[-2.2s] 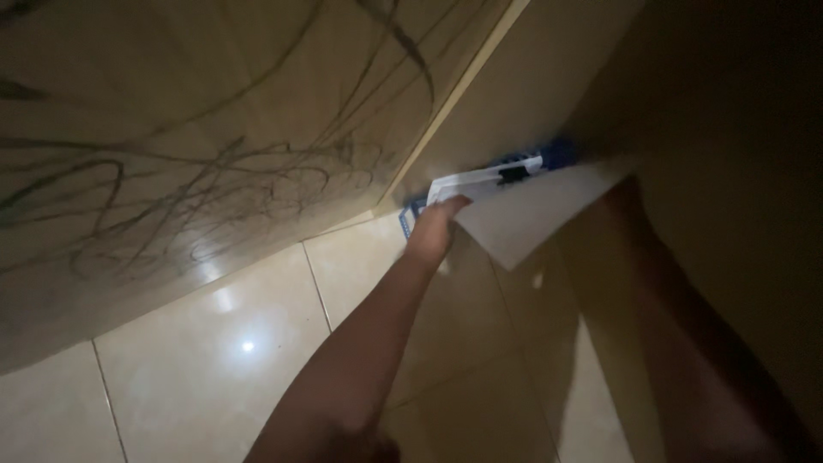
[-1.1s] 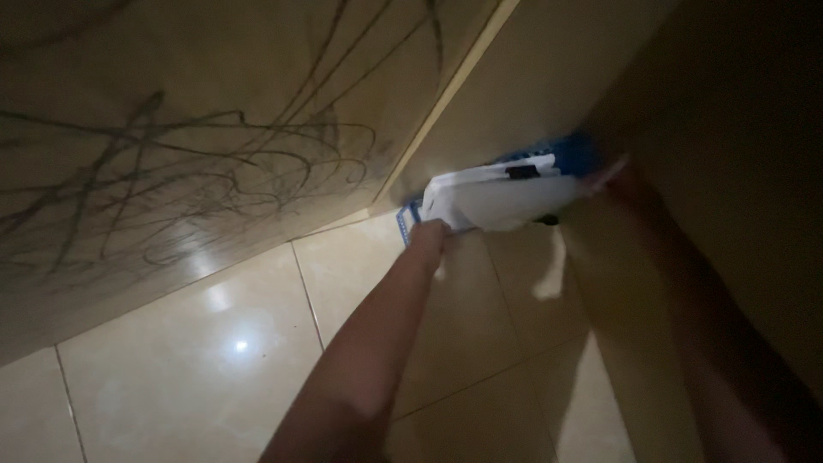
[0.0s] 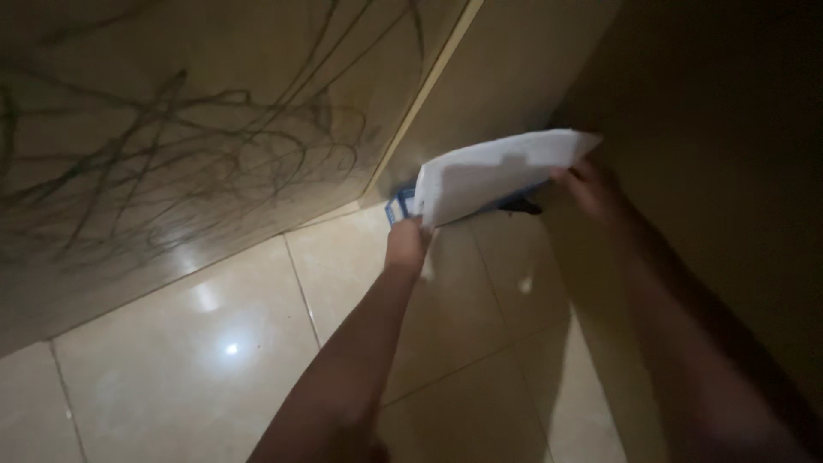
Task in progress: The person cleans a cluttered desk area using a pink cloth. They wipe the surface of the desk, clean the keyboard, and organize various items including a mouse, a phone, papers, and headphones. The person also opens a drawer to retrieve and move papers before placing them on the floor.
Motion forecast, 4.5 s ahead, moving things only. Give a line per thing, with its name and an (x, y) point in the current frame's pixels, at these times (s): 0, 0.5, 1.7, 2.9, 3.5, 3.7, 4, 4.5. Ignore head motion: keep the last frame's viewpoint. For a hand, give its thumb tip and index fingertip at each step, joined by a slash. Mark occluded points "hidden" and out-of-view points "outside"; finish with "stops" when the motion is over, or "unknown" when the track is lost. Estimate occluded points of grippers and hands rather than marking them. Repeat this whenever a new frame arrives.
white paper sheets: (499, 172) (486, 196) (525, 216) hidden hidden hidden hidden hidden
left hand: (426, 231)/(425, 221) (430, 227)/(435, 219) (476, 210)/(469, 191) outside outside outside outside outside
right hand: (556, 176)/(559, 170) (571, 174)/(570, 166) (581, 222)/(601, 201) outside outside outside outside outside

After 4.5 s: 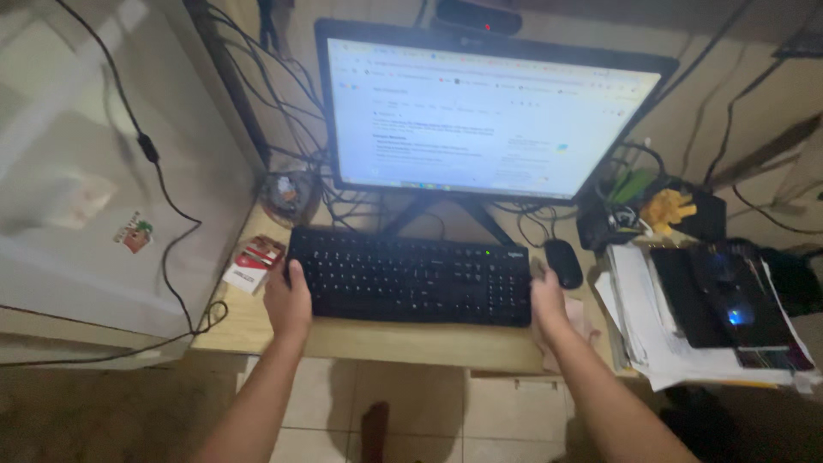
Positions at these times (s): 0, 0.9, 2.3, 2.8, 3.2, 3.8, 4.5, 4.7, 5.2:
black keyboard: (409, 278) (415, 298) (394, 307) stops
pink cloth: (575, 327) (481, 370) (290, 372) (597, 369) (585, 322) hidden hidden hidden hidden
left hand: (295, 263)/(287, 260) (293, 325)/(285, 311) (287, 293)/(276, 272) (463, 387)/(480, 378) (564, 379)/(574, 345) (470, 299)/(457, 252) outside outside unknown
right hand: (537, 282)/(539, 266) (483, 391)/(472, 359) (326, 390)/(303, 373) (595, 400)/(590, 366) (582, 356)/(585, 323) (552, 303)/(563, 263) (208, 208)/(197, 111) outside outside

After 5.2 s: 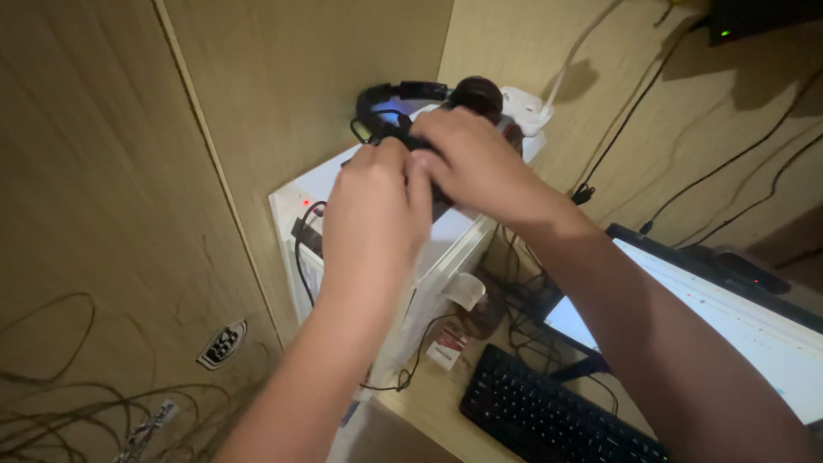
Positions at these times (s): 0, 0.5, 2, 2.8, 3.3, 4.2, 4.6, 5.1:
black and red headphones: (437, 113) (537, 57) (694, 354) (565, 371) (553, 353) (540, 405) (586, 331) (553, 170)
left hand: (419, 162)/(406, 172) (477, 197)/(471, 183) outside/(493, 461) (551, 371)/(549, 370) (526, 347)/(521, 327) (550, 347)/(543, 343) (592, 284)/(580, 270) outside/(503, 50)
right hand: (417, 158)/(417, 139) (605, 61)/(612, 56) outside/(816, 442) (594, 353)/(583, 347) (562, 315)/(566, 312) (568, 392)/(552, 355) (603, 298)/(604, 296) outside/(631, 9)

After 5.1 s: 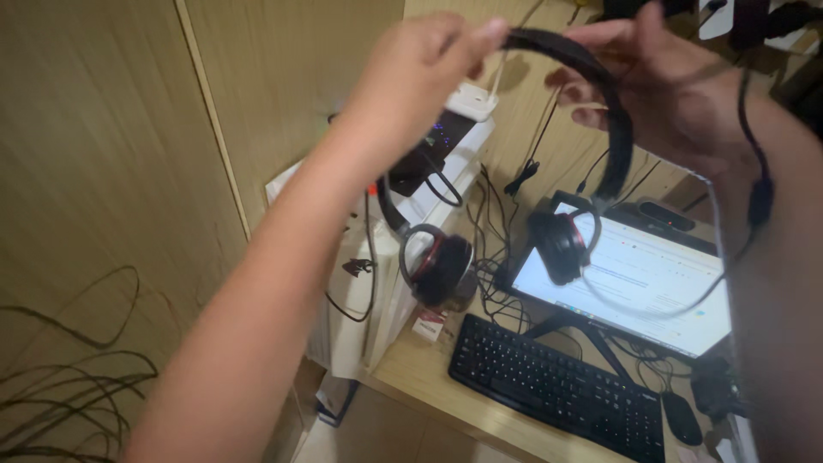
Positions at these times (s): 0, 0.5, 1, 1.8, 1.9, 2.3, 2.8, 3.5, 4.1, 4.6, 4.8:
black and red headphones: (508, 167) (468, 119) (424, 127) (417, 143) (419, 145) (416, 143) (378, 151) (402, 144) stops
white gooseneck desk lamp: (478, 96) (478, 96) (478, 96) (478, 96) (478, 96) (478, 96) (481, 105) (484, 112) (481, 102) (508, 122) (515, 127)
left hand: (493, 33)/(466, 76) (380, 19)/(378, 68) (356, 75)/(358, 97) (368, 89)/(355, 95) (366, 93)/(349, 95) (383, 75)/(352, 96) (456, 108)/(450, 90) (511, 197)/(500, 174) (490, 130)/(488, 127) (479, 133)/(486, 128) (477, 137)/(486, 144)
right hand: (631, 33)/(555, 50) (664, 95)/(591, 64) (532, 142)/(501, 117) (486, 141)/(463, 132) (487, 142)/(465, 135) (480, 137)/(457, 125) (477, 147)/(453, 139) (480, 142)/(492, 115) (473, 128)/(489, 105) (487, 147)/(519, 126) (493, 163)/(525, 138)

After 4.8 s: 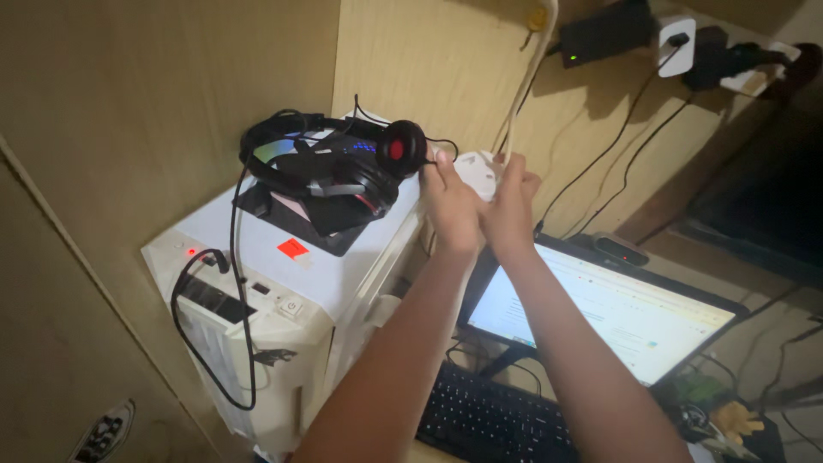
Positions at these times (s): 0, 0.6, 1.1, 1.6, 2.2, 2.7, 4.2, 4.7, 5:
white gooseneck desk lamp: (499, 157) (531, 284) (459, 445) (426, 439) (414, 395) (410, 368) (402, 346) (419, 331) (415, 331)
left hand: (443, 157)/(454, 164) (474, 304)/(454, 285) outside/(383, 449) outside (365, 448)/(343, 441) (364, 429)/(336, 414) (375, 416)/(341, 383) (379, 417)/(348, 379) (369, 413)/(346, 378)
right hand: (463, 188)/(502, 159) (473, 332)/(510, 303) (470, 439)/(460, 439) (471, 399)/(460, 392) (441, 342)/(432, 355) (436, 320)/(427, 327) (401, 326)/(403, 327) (446, 283)/(414, 265) (435, 278)/(423, 270)

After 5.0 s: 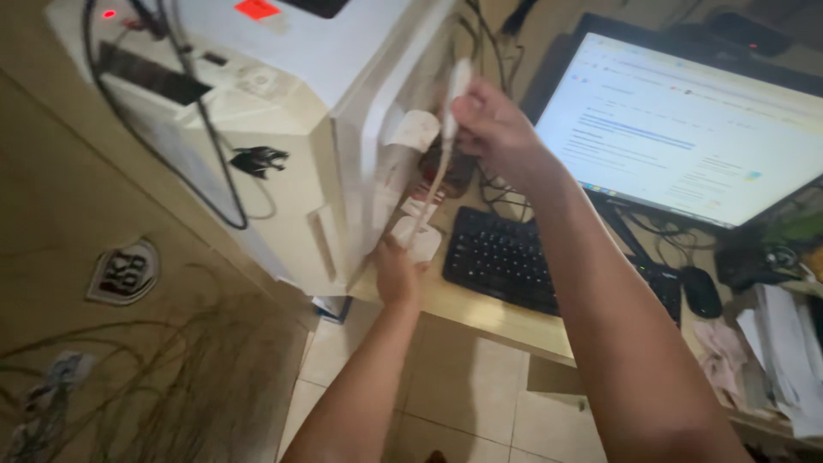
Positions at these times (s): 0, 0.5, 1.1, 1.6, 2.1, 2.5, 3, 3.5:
white gooseneck desk lamp: (440, 174) (433, 165) (422, 164) (426, 165) (440, 171) stops
left hand: (417, 262)/(389, 233) (423, 261)/(385, 233) (424, 259)/(388, 240) (429, 256)/(388, 234) (533, 214)/(525, 169) (635, 166)/(635, 112) (712, 178)/(701, 104) (579, 292)/(601, 267)
right hand: (456, 102)/(445, 96) (457, 90)/(478, 90) (420, 181)/(415, 180) (417, 189)/(420, 184) (602, 205)/(614, 169) (819, 245)/outside outside outside

